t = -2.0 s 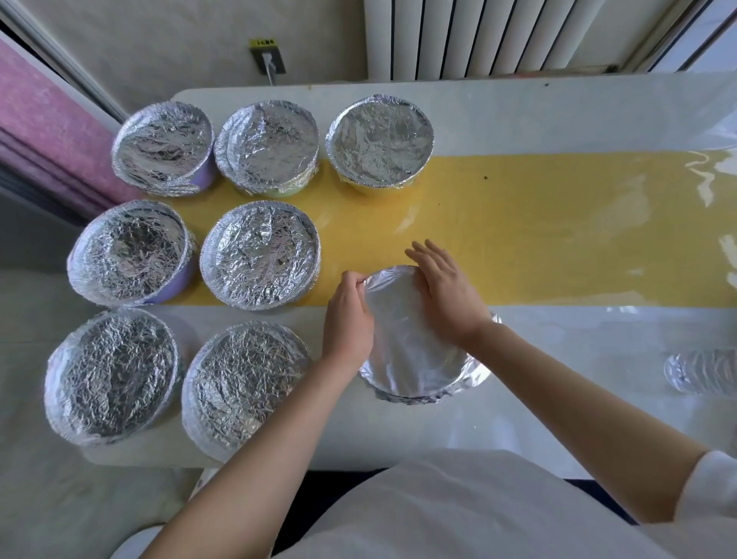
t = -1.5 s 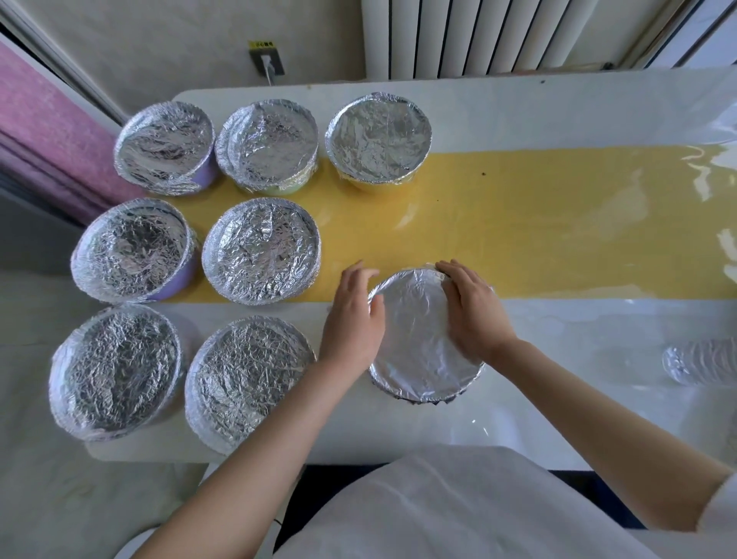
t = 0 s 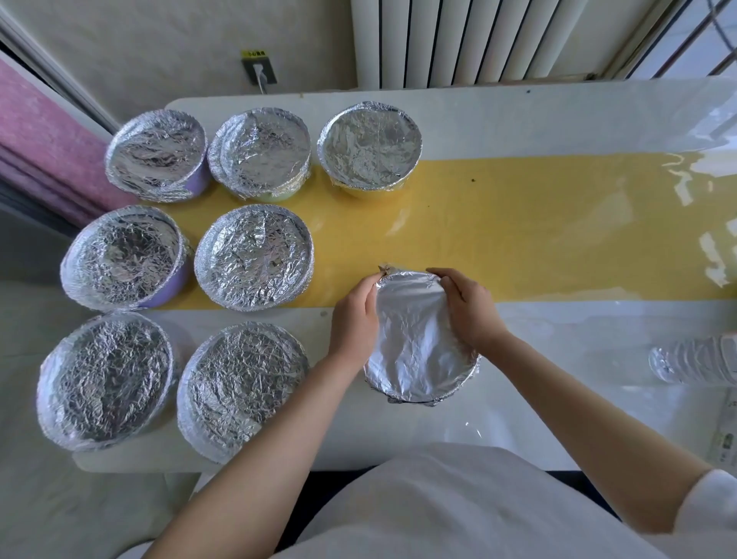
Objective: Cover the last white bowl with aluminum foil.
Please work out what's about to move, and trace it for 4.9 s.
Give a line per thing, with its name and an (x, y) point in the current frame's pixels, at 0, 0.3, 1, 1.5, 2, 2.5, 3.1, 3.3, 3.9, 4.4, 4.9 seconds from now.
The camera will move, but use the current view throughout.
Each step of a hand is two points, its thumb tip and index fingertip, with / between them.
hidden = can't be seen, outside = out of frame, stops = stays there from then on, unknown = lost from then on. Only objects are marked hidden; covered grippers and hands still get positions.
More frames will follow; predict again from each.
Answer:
foil-covered white bowl: (418, 337) (419, 338) (424, 348) (427, 354) (428, 369) (429, 372) (429, 377) stops
left hand: (370, 285)/(378, 272) (368, 283)/(376, 275) (371, 296)/(378, 294) (376, 297)/(382, 297) (378, 308)/(385, 305) (381, 307)/(390, 307) (383, 311)/(389, 308) (384, 313)/(390, 310) (381, 319)/(387, 314) (364, 330)/(368, 321) (371, 321)/(381, 316)
right hand: (444, 277)/(428, 271) (442, 276)/(429, 275) (412, 278)/(402, 282) (424, 289)/(397, 286) (412, 292)/(411, 307) (417, 296)/(412, 304) (417, 312)/(402, 304) (418, 309)/(403, 308) (421, 310)/(406, 313) (422, 304)/(411, 306) (428, 307)/(409, 308)

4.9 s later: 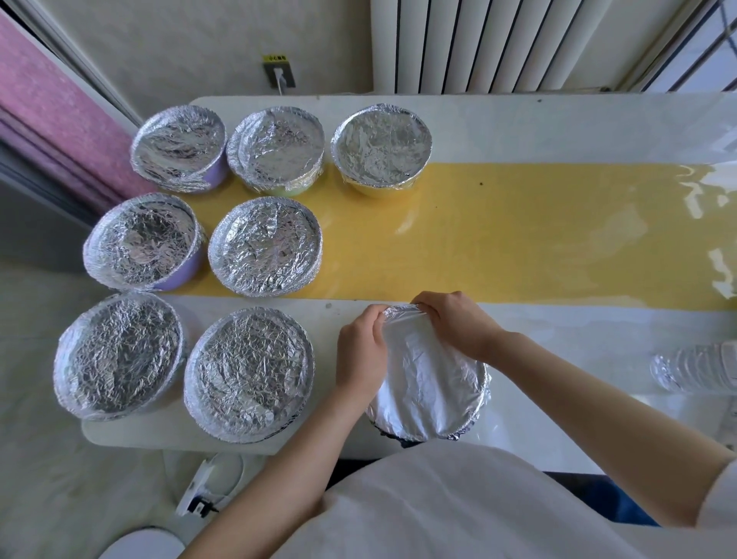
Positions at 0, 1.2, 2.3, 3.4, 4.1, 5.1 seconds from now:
foil-covered white bowl: (425, 373) (417, 370) (421, 378) (412, 369) (406, 368) (406, 370)
left hand: (374, 313)/(384, 309) (356, 318)/(367, 310) (368, 319)/(377, 313) (360, 311)/(369, 308) (346, 321)/(346, 295) (361, 307)/(368, 300)
right hand: (430, 302)/(412, 303) (414, 295)/(401, 298) (400, 305)/(386, 314) (406, 299)/(384, 300) (404, 296)/(390, 294) (411, 304)/(396, 307)

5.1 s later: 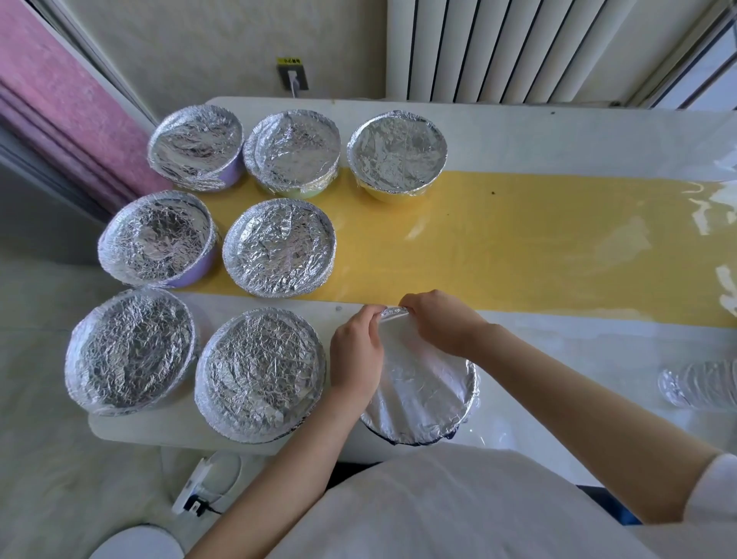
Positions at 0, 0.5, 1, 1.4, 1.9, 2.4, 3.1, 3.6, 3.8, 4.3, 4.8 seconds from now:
foil-covered white bowl: (416, 376) (416, 381) (410, 377) (413, 382) (411, 389) (405, 382) stops
left hand: (373, 311)/(380, 305) (362, 325)/(369, 316) (369, 314)/(378, 314) (375, 315)/(385, 312) (382, 320)/(380, 320) (373, 313)/(382, 307) (375, 312)/(386, 310) (379, 313)/(379, 316) (380, 314)/(380, 320) (384, 310)/(383, 315) (373, 311)/(382, 308)
right hand: (423, 310)/(408, 313) (413, 305)/(397, 304) (422, 309)/(404, 306) (414, 311)/(397, 310) (416, 320)/(399, 315) (421, 311)/(411, 308) (419, 320)/(404, 314) (415, 325)/(398, 312) (411, 321)/(398, 318) (405, 317)/(396, 321) (417, 310)/(406, 308)

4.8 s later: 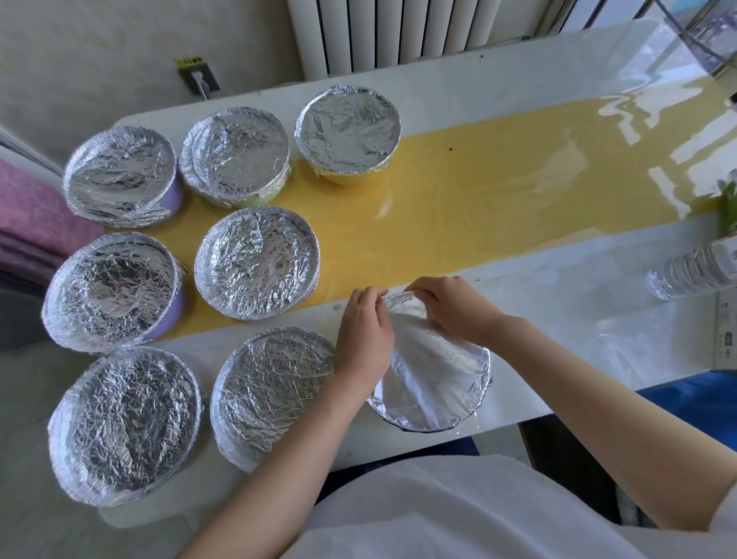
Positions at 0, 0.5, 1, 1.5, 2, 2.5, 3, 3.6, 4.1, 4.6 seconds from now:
foil-covered white bowl: (428, 363) (426, 365) (423, 350) (420, 346) (411, 310) (419, 322) (421, 327) (421, 332) stops
left hand: (379, 299)/(385, 293) (390, 293)/(396, 291) (375, 290)/(378, 273) (378, 281)/(385, 280) (371, 261)/(380, 244) (371, 266)/(381, 254) (376, 267)/(381, 267) (379, 266)/(386, 269) (382, 267)/(388, 268) (380, 271)/(383, 275)
right hand: (421, 284)/(408, 286) (417, 287)/(411, 297) (420, 274)/(404, 273) (417, 271)/(403, 274) (414, 259)/(395, 243) (412, 258)/(389, 252) (431, 261)/(428, 269) (419, 257)/(421, 278) (416, 260)/(399, 263) (411, 263)/(398, 270)

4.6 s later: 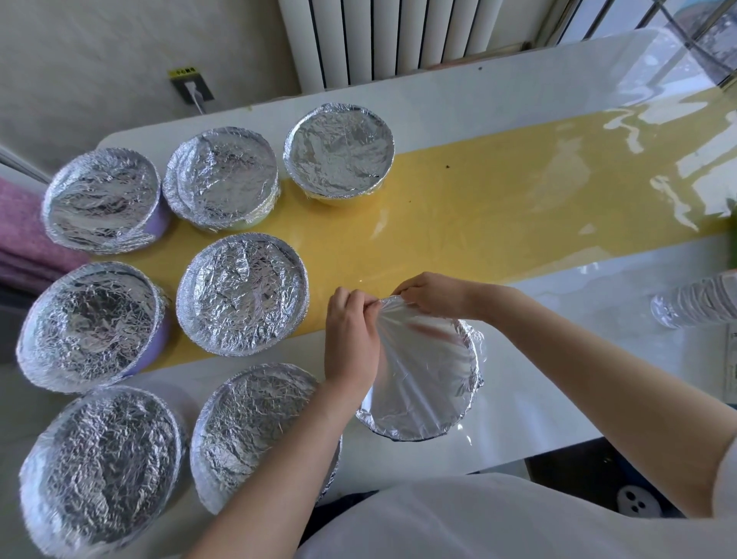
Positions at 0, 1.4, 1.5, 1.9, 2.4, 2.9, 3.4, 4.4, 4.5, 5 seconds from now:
foil-covered white bowl: (416, 370) (418, 379) (419, 381) (417, 387) (420, 387) (426, 378) (427, 381) (425, 369) stops
left hand: (371, 302)/(374, 306) (368, 313)/(372, 322) (371, 313)/(376, 320) (368, 316)/(376, 327) (367, 316)/(371, 324) (355, 340)/(365, 310) (373, 317)/(384, 317) (361, 332)/(370, 303) (370, 317)/(378, 301) (374, 307)/(386, 308)
right hand: (404, 293)/(391, 298) (408, 306)/(388, 304) (410, 308)/(392, 307) (402, 303)/(402, 313) (397, 306)/(396, 318) (406, 294)/(396, 299) (427, 313)/(409, 307) (417, 291)/(401, 288) (417, 291)/(402, 291) (417, 297)/(404, 300)

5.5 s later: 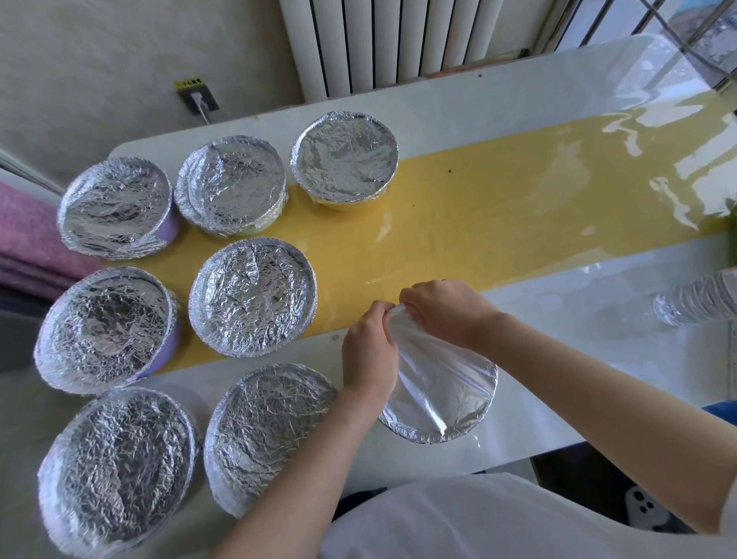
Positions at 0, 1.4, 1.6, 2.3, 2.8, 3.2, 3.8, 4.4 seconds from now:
left hand: (382, 308)/(392, 305) (373, 310)/(381, 304) (366, 323)/(375, 312) (369, 313)/(383, 302) (373, 313)/(379, 301) (372, 317)/(380, 315) (373, 317)/(383, 307) (383, 313)/(395, 307)
right hand: (416, 300)/(408, 301) (415, 297)/(399, 300) (403, 295)/(389, 299) (417, 297)/(411, 314) (407, 300)/(389, 303) (412, 303)/(384, 308) (405, 293)/(391, 290) (445, 313)/(421, 313)

